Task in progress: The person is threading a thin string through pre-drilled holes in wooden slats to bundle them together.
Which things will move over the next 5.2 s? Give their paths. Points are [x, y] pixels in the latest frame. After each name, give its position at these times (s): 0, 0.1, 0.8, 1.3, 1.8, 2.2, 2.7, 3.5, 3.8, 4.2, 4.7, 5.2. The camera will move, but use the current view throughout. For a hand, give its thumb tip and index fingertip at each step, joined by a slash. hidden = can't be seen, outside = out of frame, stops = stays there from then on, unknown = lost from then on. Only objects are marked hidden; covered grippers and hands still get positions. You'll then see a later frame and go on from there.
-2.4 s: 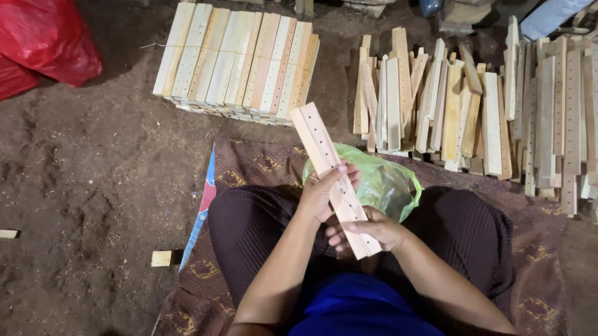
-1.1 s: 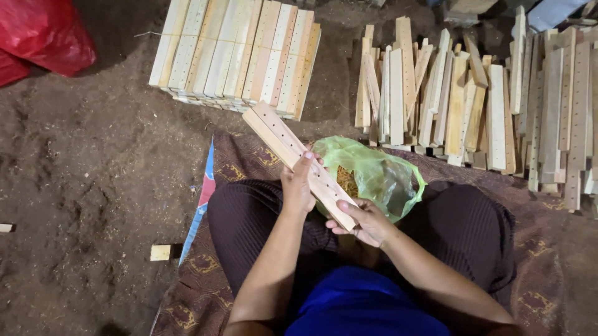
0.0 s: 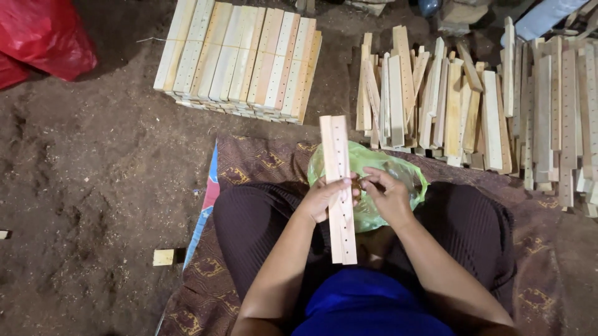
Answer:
pinkish bundle of drilled wooden slats: [338, 189] [344, 190] [352, 193] [354, 201] [364, 203] [338, 192] [345, 170] [350, 199] [388, 157] [382, 173] [376, 166] [367, 163]
thin yellow elastic string: [360, 179] [362, 180] [379, 165] [364, 142] [373, 154] [354, 172] [366, 133] [361, 156] [422, 119] [407, 142] [389, 140] [370, 150]
left hand: [351, 181]/[352, 176] [358, 184]/[357, 179] [363, 192]/[360, 187] [367, 198]/[363, 195] [377, 207]/[374, 203] [349, 185]/[347, 183] [358, 174]/[352, 173] [358, 208]/[357, 203] [352, 219]/[351, 213] [350, 231]/[354, 225] [350, 225]/[351, 220] [349, 220]/[351, 217]
right hand: [365, 184]/[365, 169] [368, 182]/[369, 169] [389, 159]/[397, 163] [361, 137]/[358, 124] [374, 156]/[360, 146] [367, 171]/[367, 168] [377, 127]/[380, 99] [371, 133]/[358, 133] [450, 76]/[430, 83] [427, 92]/[414, 97] [408, 94]/[391, 103] [387, 108]/[366, 113]

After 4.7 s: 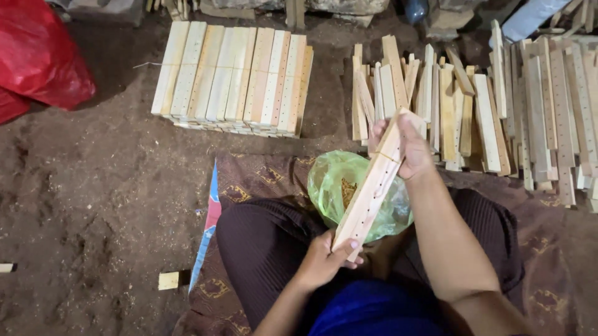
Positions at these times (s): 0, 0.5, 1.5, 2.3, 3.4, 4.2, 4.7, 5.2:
pinkish bundle of drilled wooden slats: [376, 184] [367, 180] [329, 97] [313, 86] [327, 78] stops
white drilled wooden slat: [388, 96] [388, 96] [388, 96] [388, 96] [391, 107] [351, 126] [347, 129] [347, 129]
peach drilled wooden slat: [396, 75] [396, 75] [396, 75] [396, 75] [396, 75] [401, 67] [388, 109] hidden
thin yellow elastic string: [387, 157] [369, 167] hidden hidden hidden hidden hidden hidden
left hand: [352, 244]/[354, 238] [352, 238]/[353, 234] [292, 126]/[301, 141] [265, 106]/[281, 122] [319, 144]/[304, 143] [354, 147]/[360, 152] [341, 146]/[353, 152] [370, 172]/[365, 162]
right hand: [403, 112]/[386, 121] [383, 125]/[363, 130] [335, 108]/[341, 104] [323, 109]/[327, 98] [387, 157]/[406, 147] [402, 108]/[416, 113] [400, 162]/[400, 166] [373, 210]/[375, 195]

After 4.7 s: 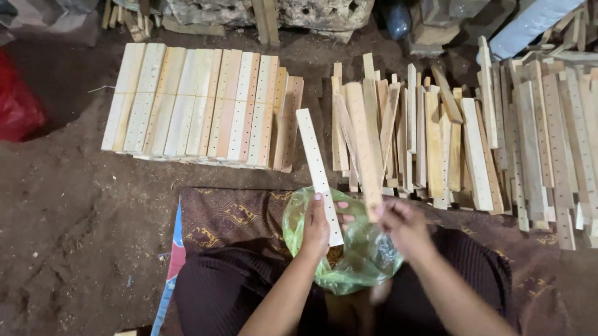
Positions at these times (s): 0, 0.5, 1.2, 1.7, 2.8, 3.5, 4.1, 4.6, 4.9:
tan bundle of drilled wooden slats: hidden [326, 185] [305, 181] [303, 176] [311, 181] [313, 181] [316, 180] stops
pale grey wooden slat: hidden hidden hidden hidden hidden [373, 102] [372, 113] [326, 169] [326, 171]
left hand: [315, 191]/[329, 196] [345, 233]/[340, 216] [324, 199]/[325, 203] [304, 187]/[312, 196] [307, 189]/[318, 196] [309, 188]/[321, 202] [318, 187]/[326, 194] [333, 200]/[311, 197] [326, 204]/[320, 200]
right hand: [380, 211]/[380, 215] [350, 273]/[353, 254] [344, 257]/[343, 235] [369, 166]/[380, 161] [369, 176]/[365, 158] [377, 145]/[383, 143] [384, 157]/[384, 159] [349, 241]/[346, 244] [360, 216]/[356, 218]

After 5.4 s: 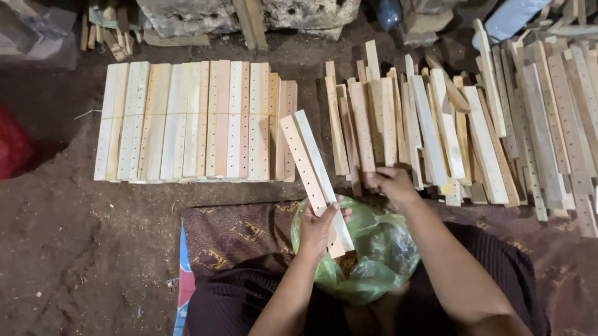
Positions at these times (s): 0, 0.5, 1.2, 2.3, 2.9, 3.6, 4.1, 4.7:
tan bundle of drilled wooden slats: [317, 184] [317, 184] [321, 185] [319, 269] [317, 271] [314, 273] [295, 278] [274, 264]
yellowish rough wooden slat: [377, 117] [377, 117] [332, 167] hidden hidden hidden hidden hidden
left hand: [338, 204]/[328, 199] [337, 203]/[328, 198] [326, 207]/[325, 208] [336, 269]/[321, 251] [328, 273]/[317, 256] [326, 264]/[318, 250] [298, 255]/[292, 243] [274, 250]/[269, 244]
right hand: [372, 177]/[377, 172] [362, 180]/[371, 175] [359, 235]/[356, 230] [353, 325]/[354, 316] [361, 317]/[343, 311] [346, 335]/[335, 318] outside [350, 276]/[350, 274]

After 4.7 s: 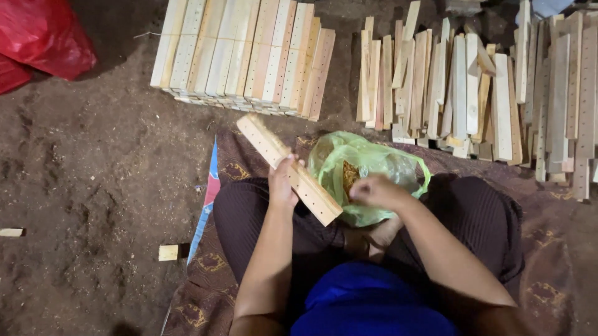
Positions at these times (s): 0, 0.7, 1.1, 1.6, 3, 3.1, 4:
tan bundle of drilled wooden slats: [290, 170] [319, 182] [335, 193] [342, 194] [344, 186] [343, 185] [350, 189]
thin yellow elastic string: hidden [359, 174] [351, 180] [361, 174] [346, 186] [340, 194] [381, 140]
left hand: [291, 157]/[287, 153] [324, 169]/[322, 163] [345, 187]/[342, 178] [356, 191]/[353, 182] [352, 179]/[351, 177] [355, 174]/[348, 172] [356, 203]/[353, 188]
right hand: [352, 195]/[353, 196] [365, 182]/[366, 183] [354, 175]/[354, 177] [377, 174]/[374, 151] [360, 196]/[364, 204] [345, 214]/[347, 224] [387, 134]/[388, 117]

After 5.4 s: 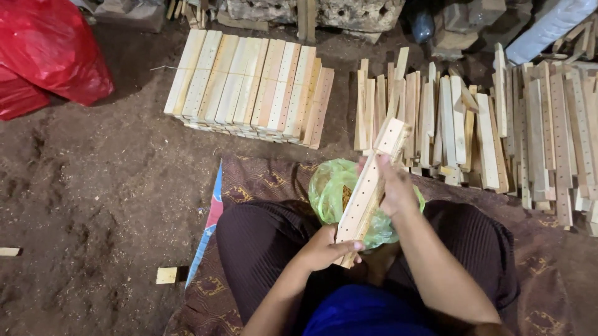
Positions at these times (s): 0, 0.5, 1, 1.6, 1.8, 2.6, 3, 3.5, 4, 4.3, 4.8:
tan bundle of drilled wooden slats: [371, 191] [370, 198] [355, 182] [362, 189] [363, 190] [358, 173] [330, 108] [316, 102] stops
thin yellow elastic string: [383, 153] [377, 170] [356, 167] [362, 180] [363, 182] [359, 163] [331, 100] [316, 93] [319, 95] hidden hidden
left hand: [359, 246]/[358, 241] [358, 253]/[361, 247] [358, 232]/[355, 227] [361, 236]/[359, 232] [363, 236]/[362, 232] [359, 213]/[359, 212] [321, 142]/[316, 148] [305, 137]/[302, 146] [305, 143]/[301, 148] [313, 145]/[308, 150] [327, 154]/[321, 155]
right hand: [386, 152]/[371, 159] [373, 168]/[364, 167] [347, 190]/[339, 193] [365, 168]/[353, 178] [389, 161]/[351, 170] [367, 166]/[369, 164] [331, 109]/[339, 106] [320, 103]/[330, 101] [324, 106]/[331, 104] [360, 120]/[373, 107] [344, 144]/[368, 133]

